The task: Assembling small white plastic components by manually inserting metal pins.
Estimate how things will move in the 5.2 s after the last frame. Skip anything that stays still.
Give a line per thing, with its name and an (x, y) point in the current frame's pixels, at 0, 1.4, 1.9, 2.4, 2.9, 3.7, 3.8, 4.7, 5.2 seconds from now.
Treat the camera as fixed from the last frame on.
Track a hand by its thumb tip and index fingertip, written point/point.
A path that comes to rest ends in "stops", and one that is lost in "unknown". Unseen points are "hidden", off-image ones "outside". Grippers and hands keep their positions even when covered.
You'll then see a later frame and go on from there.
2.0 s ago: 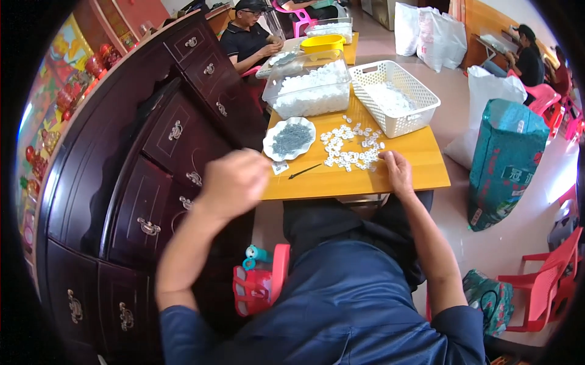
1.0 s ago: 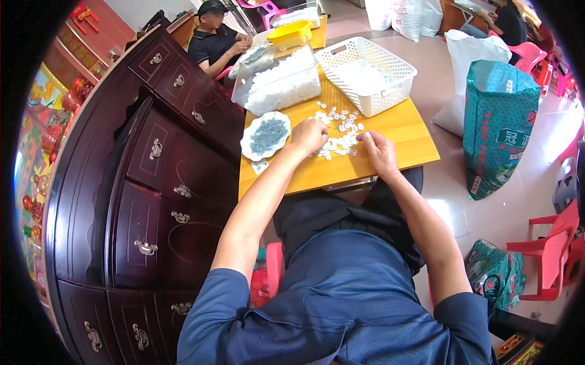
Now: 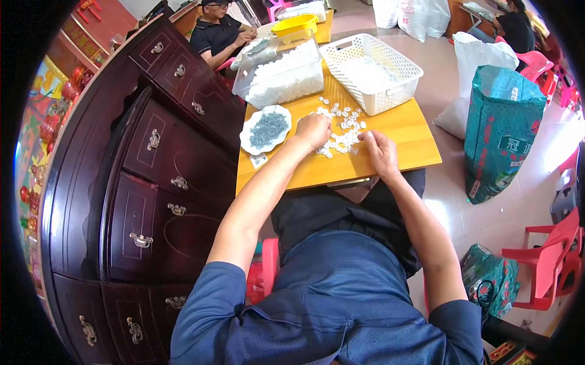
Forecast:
white oval plastic base piece: hidden hidden hidden hidden hidden (356, 148) (357, 158) (347, 165) (347, 165)
left hand: (327, 131)/(328, 131) (336, 166)/(334, 156) (334, 163)/(332, 162) (328, 161)/(328, 161) (328, 162)/(328, 161) (332, 159)/(332, 160) (337, 161)/(336, 162) (338, 165)/(337, 165) (338, 166)/(338, 165)
right hand: (367, 134)/(362, 138) (342, 159)/(342, 168) (342, 157)/(342, 165) (355, 127)/(356, 126) (357, 130)/(359, 130) (358, 142)/(359, 141) (359, 152)/(358, 150) (348, 167)/(347, 162) (347, 167)/(347, 163)

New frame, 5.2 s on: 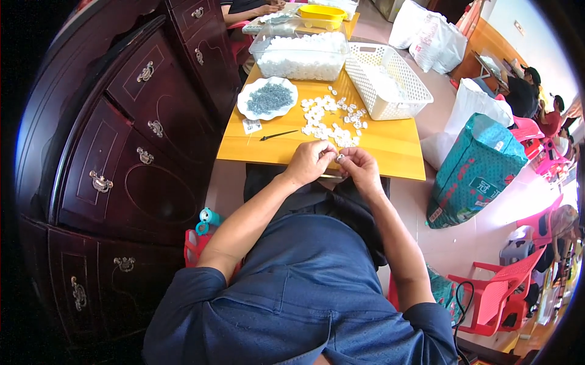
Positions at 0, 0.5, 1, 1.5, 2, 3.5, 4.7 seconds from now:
white oval plastic base piece: (340, 157) (339, 159) (338, 158) (354, 147) (361, 144) (350, 147) (340, 155)
left hand: (333, 155)/(333, 154) (333, 156)/(332, 155) (332, 156)/(332, 154) (323, 130)/(323, 127) (336, 132)/(336, 128) (334, 144)/(338, 142) (334, 154)/(338, 147)
right hand: (340, 158)/(341, 154) (339, 161)/(340, 157) (339, 160)/(339, 158) (359, 147)/(358, 144) (363, 145)/(362, 141) (354, 147)/(349, 149) (343, 155)/(340, 155)

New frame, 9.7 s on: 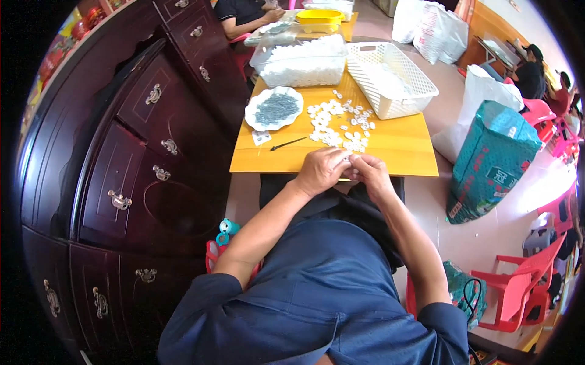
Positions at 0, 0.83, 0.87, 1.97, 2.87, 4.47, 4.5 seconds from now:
white oval plastic base piece: (348, 159) (368, 160) (369, 159) hidden hidden (394, 145) (394, 145)
white oval plastic cover piece: (347, 158) (368, 159) (369, 158) hidden hidden (394, 144) (394, 144)
left hand: (348, 162)/(349, 153) (337, 131)/(335, 132) (338, 131)/(337, 130) (344, 135)/(342, 135) (327, 124)/(327, 120) (348, 136)/(348, 136) (350, 137)/(350, 137)
right hand: (351, 156)/(345, 163) (371, 156)/(371, 164) (374, 156)/(374, 164) (380, 135)/(381, 132) (363, 134)/(364, 130) (366, 139)/(365, 138) (366, 139)/(364, 138)

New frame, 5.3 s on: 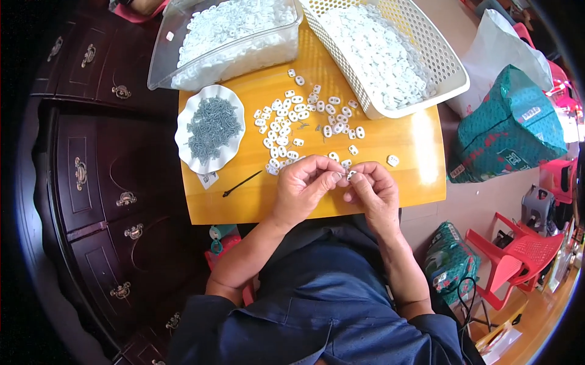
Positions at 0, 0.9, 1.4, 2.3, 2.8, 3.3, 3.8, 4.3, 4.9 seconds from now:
white oval plastic base piece: (351, 174) (347, 176) (364, 169) (374, 183) (382, 197) (377, 247) (364, 256) (362, 251) (359, 246)
white oval plastic cover piece: (360, 132) (360, 132) (360, 132) (356, 167) (354, 188) (361, 253) (355, 262) (358, 262) (356, 255)
small metal pin: (346, 174) (344, 176) (359, 168) (371, 180) (378, 195) (373, 246) (360, 256) hidden hidden
left hand: (337, 174)/(341, 172) (340, 176)/(340, 175) (335, 161)/(339, 152) (362, 135)/(361, 130) (352, 186)/(360, 179) (360, 257)/(366, 242) (354, 264)/(361, 254) (356, 263)/(364, 255) (362, 265)/(366, 249)
right hand: (357, 176)/(351, 171) (350, 179)/(348, 175) (369, 170)/(365, 168) (380, 183)/(376, 181) (387, 198)/(383, 194) (383, 248)/(380, 244) (369, 257)/(366, 253) (366, 253)/(364, 249) (362, 246)/(356, 244)

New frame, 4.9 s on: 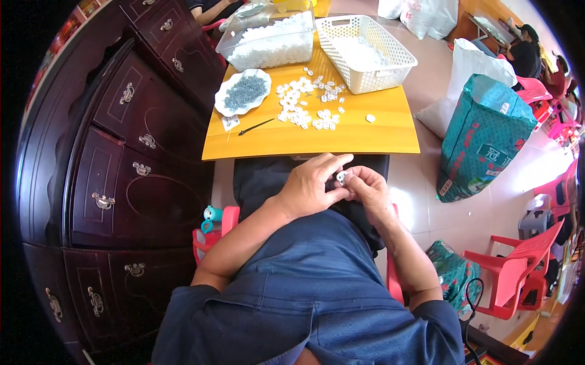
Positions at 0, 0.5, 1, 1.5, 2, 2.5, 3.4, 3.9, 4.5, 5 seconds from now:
white oval plastic base piece: (345, 177) (342, 178) (330, 181) (326, 178) (327, 177) (338, 176) (334, 179) stops
white oval plastic cover piece: (341, 177) (339, 178) (329, 180) (327, 177) (328, 176) (338, 175) (334, 178) stops
left hand: (347, 188)/(349, 164) (342, 183)/(342, 168) (336, 183)/(340, 167) (334, 180)/(338, 167) (335, 179)/(339, 166) (341, 180)/(345, 164) (339, 184)/(339, 169) stops
right hand: (347, 175)/(342, 177) (349, 173)/(342, 175) (339, 174)/(330, 179) (333, 169)/(327, 178) (335, 169)/(328, 177) (346, 172)/(339, 178) (343, 175)/(335, 180) stops

